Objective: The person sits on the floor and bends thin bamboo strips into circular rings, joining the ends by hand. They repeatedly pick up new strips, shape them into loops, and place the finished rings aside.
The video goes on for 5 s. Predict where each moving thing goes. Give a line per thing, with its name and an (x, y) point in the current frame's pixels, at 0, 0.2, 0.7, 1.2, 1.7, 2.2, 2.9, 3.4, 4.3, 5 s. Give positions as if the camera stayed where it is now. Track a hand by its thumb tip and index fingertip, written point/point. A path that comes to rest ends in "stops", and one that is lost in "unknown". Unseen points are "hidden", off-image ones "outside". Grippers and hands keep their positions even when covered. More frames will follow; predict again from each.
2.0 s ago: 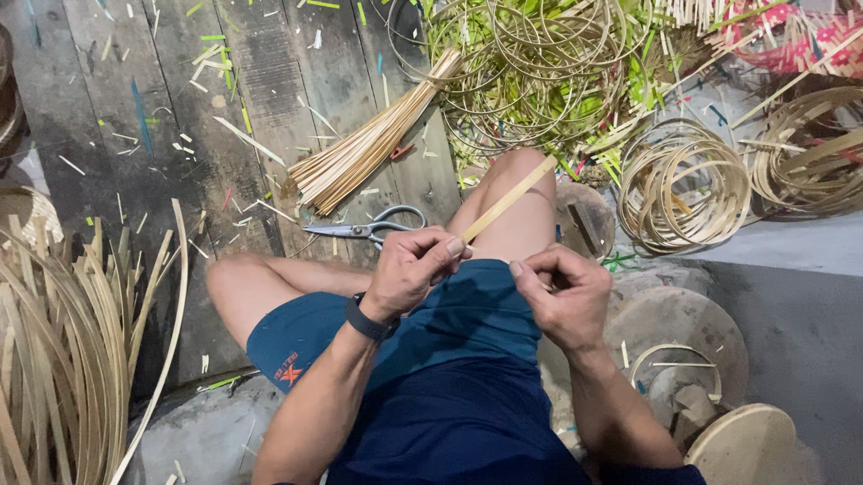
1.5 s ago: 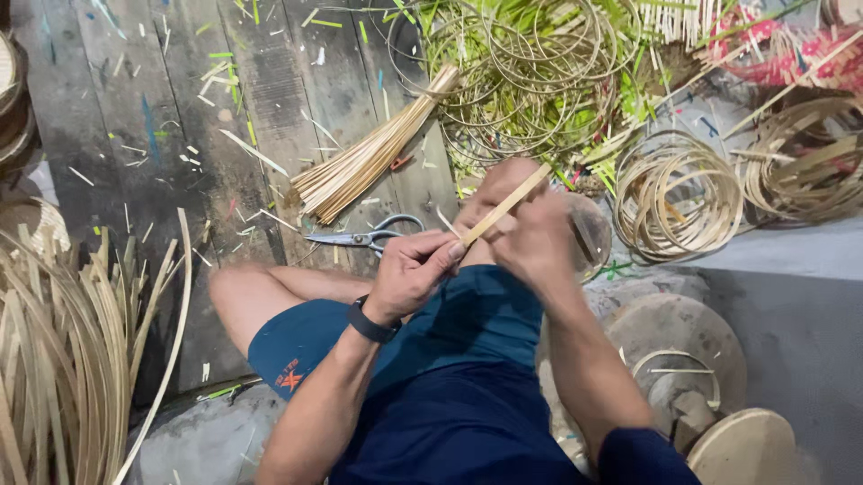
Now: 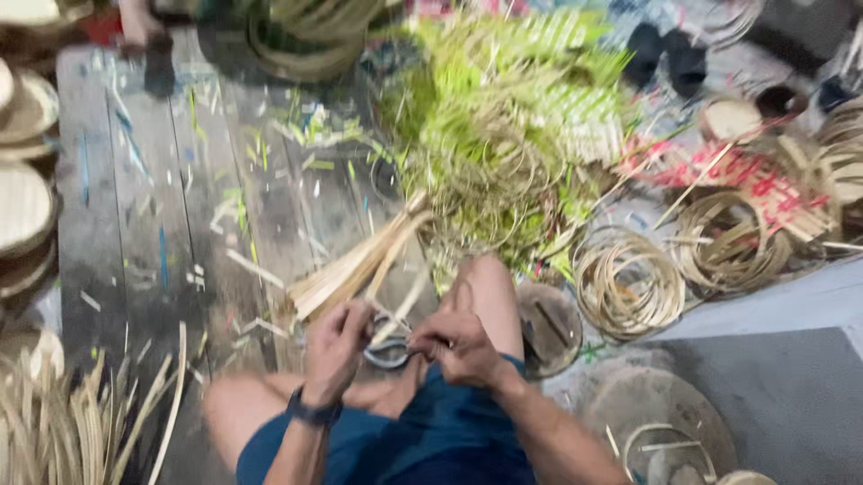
bamboo strip ring: (394, 276) (490, 339) (381, 292) (450, 318) (448, 273) (428, 365) (357, 356) (361, 362) (451, 312) (449, 300)
left hand: (369, 308)/(379, 315) (437, 368)/(445, 368) (398, 325)/(395, 326) (422, 349)/(430, 344) (403, 303)/(402, 285) (378, 339)/(386, 335) (385, 332)/(388, 321) (379, 329)/(386, 327) (407, 313)/(406, 295) (390, 302)/(390, 291)
right hand: (412, 340)/(413, 339) (401, 303)/(398, 310) (400, 343)/(398, 338) (389, 310)/(395, 317) (419, 304)/(412, 303) (396, 332)/(395, 326) (393, 332)/(400, 328) (404, 331)/(407, 322) (408, 302)/(413, 323) (420, 303)/(419, 314)

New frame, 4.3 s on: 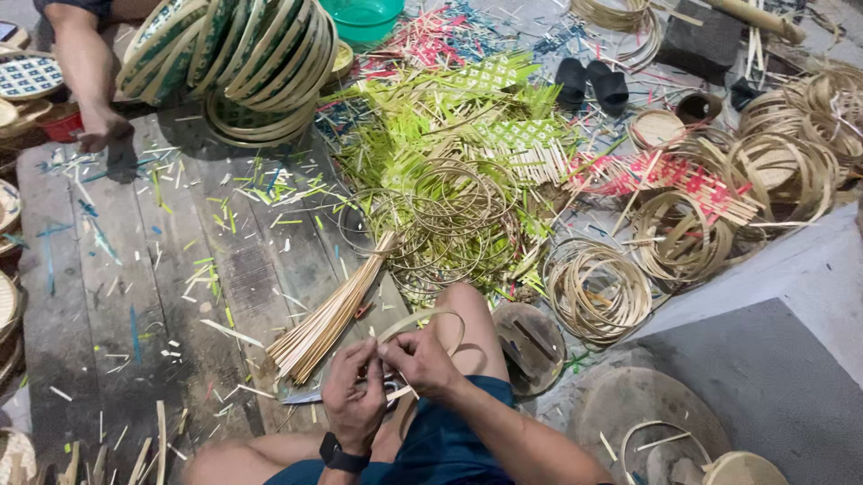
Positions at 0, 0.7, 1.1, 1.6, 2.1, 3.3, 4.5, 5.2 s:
bamboo strip ring: (421, 350) (418, 339) (436, 373) (423, 425) (410, 435) (343, 335) (331, 309) hidden
thin bamboo binding strip: hidden hidden (386, 262) (368, 393) (357, 414) hidden (437, 324) (443, 344)
left hand: (377, 357)/(373, 340) (360, 350)/(359, 339) (387, 365)/(384, 364) (354, 379)/(363, 377) (328, 353)/(350, 401) (255, 353)/(273, 369) (256, 342)/(270, 363) (372, 395)/(369, 378)
right hand: (379, 348)/(386, 369) (390, 347)/(391, 358) (387, 291)/(385, 294) (381, 377)/(373, 362) (360, 397)/(357, 381) (414, 290)/(395, 306) (417, 308)/(409, 344) (434, 315)/(419, 334)

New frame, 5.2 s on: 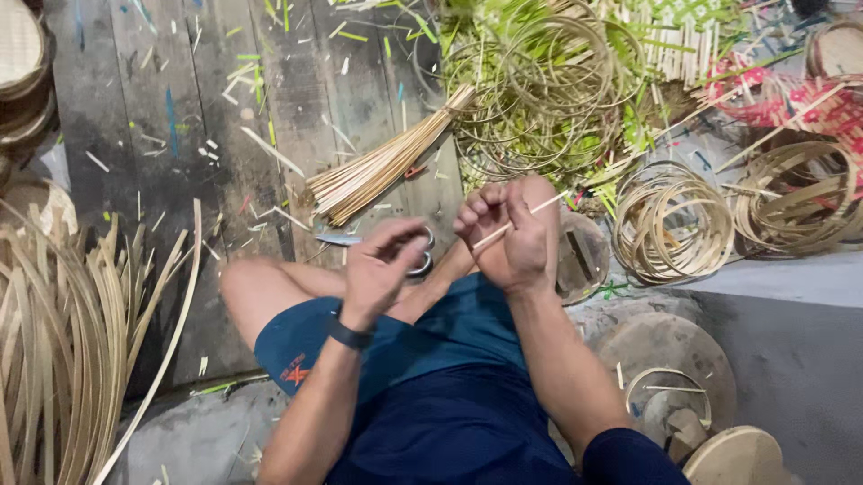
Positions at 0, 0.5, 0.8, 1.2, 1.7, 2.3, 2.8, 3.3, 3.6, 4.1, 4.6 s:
thin bamboo binding strip: (519, 220) (504, 235) (501, 235) (499, 235) (495, 240) (491, 245) (495, 258) (502, 270) (508, 273) (526, 255) (529, 260)
left hand: (421, 245)/(422, 226) (442, 279)/(434, 266) (446, 281)/(438, 270) (442, 280)/(434, 267) (436, 278)/(434, 270) (427, 271)/(423, 265) (422, 266)/(419, 259) (418, 259)/(418, 255) (422, 262)/(427, 252) (429, 270)/(435, 258) (432, 272)/(440, 258)
right hand: (520, 181)/(496, 199) (511, 186)/(487, 228) (510, 186)/(492, 230) (510, 186)/(490, 231) (504, 192)/(486, 236) (496, 199)/(481, 237) (500, 215)/(479, 248) (510, 225)/(492, 259) (515, 229)/(495, 264) (448, 267)/(491, 275) (454, 267)/(495, 275)

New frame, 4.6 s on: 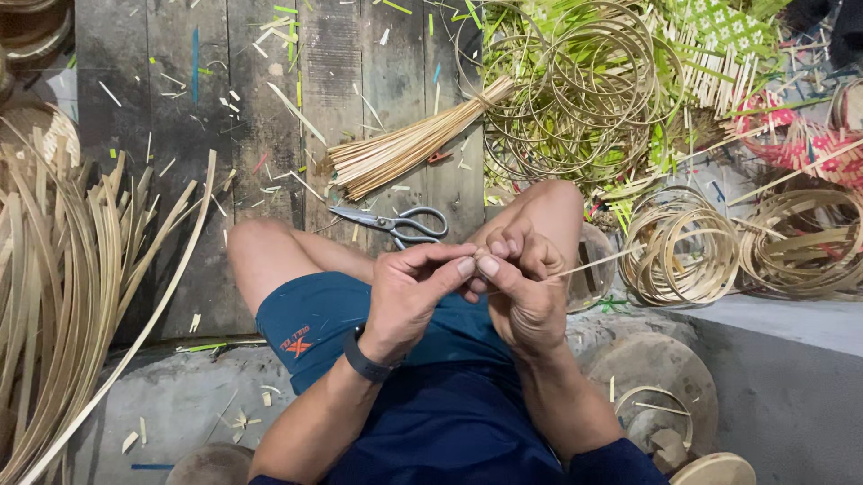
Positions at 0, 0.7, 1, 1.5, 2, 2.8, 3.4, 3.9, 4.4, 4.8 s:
thin bamboo binding strip: (572, 271) (572, 299) (566, 307) (568, 306) (567, 287) (574, 290) (567, 302) (567, 306) (569, 291) (557, 266)
right hand: (491, 263)/(531, 279) (474, 269)/(522, 292) (473, 266)/(519, 294) (471, 268)/(518, 293) (482, 266)/(520, 289) (484, 276)/(528, 294) (478, 274)/(523, 296) (475, 277)/(523, 298) (481, 275)/(522, 295) (485, 272)/(513, 284)

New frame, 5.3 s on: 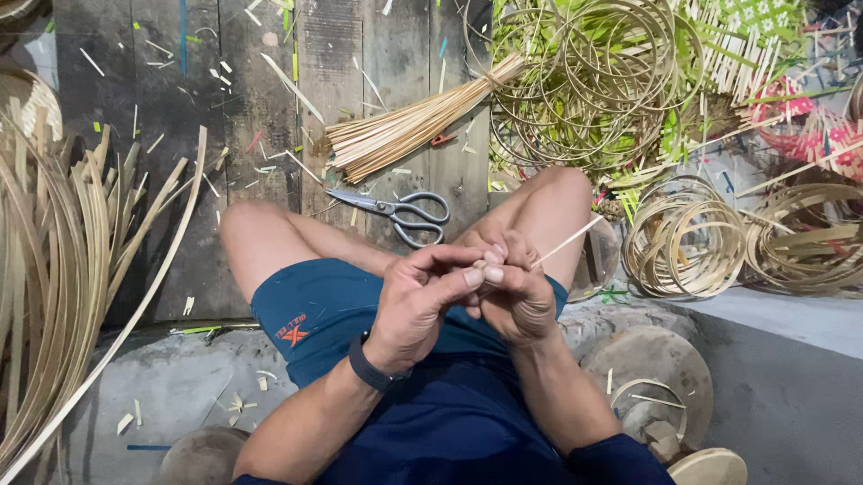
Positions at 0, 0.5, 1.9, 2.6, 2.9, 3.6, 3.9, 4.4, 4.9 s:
long flat bamboo strip: (140, 313) (140, 313) (140, 313) (125, 332) (120, 349) (354, 291) (338, 303) (320, 298) (326, 301)
thin bamboo binding strip: (553, 252) (572, 265) hidden (493, 219) (519, 216) (589, 209) (512, 235) (386, 278) (394, 276)
left hand: (469, 272)/(478, 255) (473, 284)/(481, 263) (290, 224)/(277, 207) (148, 273)/(156, 275) (217, 286)/(203, 283) (118, 262)/(175, 252) (257, 231)/(273, 238) (351, 220)/(353, 237) (357, 215)/(369, 223)
right hand: (495, 273)/(519, 279) (493, 279)/(530, 282) (506, 224)/(490, 255) (444, 199)/(433, 192) (431, 174)/(437, 147) (559, 166)/(572, 135) (424, 213)/(403, 196) (401, 239)/(353, 235) (392, 237)/(369, 221)

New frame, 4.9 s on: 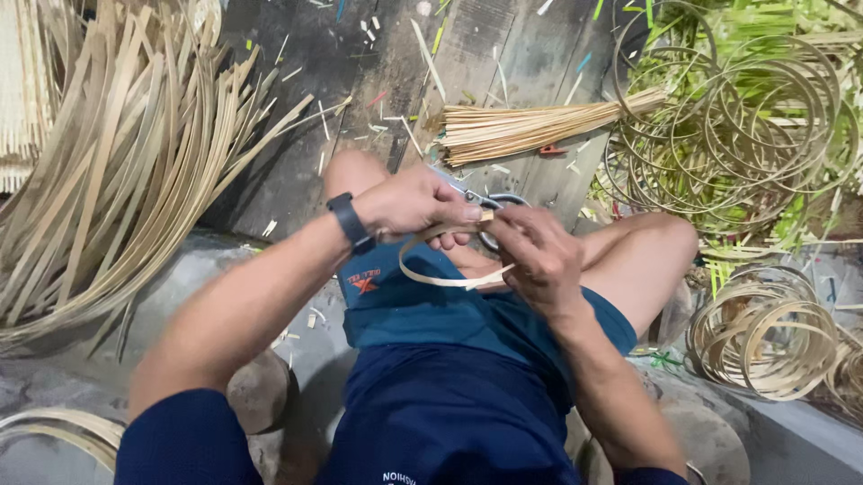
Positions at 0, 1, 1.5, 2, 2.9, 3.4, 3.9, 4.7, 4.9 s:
long flat bamboo strip: (438, 276) (452, 280) (424, 280) (403, 272) (425, 261) (428, 260) (470, 206) (484, 179) (486, 186)
thin bamboo binding strip: (491, 276) (637, 250) (547, 273) (462, 294) (499, 285) (490, 294) (521, 270) (469, 235) (468, 239)
left hand: (470, 209)/(473, 221) (286, 208)/(313, 214) (358, 211)/(362, 227) (436, 225)/(432, 248) (421, 248)/(428, 262) (416, 256)/(421, 272) (427, 234)/(433, 244) (443, 233)/(454, 234) (441, 233)/(453, 237)
right hand: (499, 240)/(489, 218) (577, 206)/(590, 186) (514, 233)/(504, 213) (478, 263)/(440, 237) (458, 258)/(456, 239) (453, 264)/(453, 244) (498, 257)/(508, 225) (489, 239)/(493, 242) (484, 250)/(487, 250)

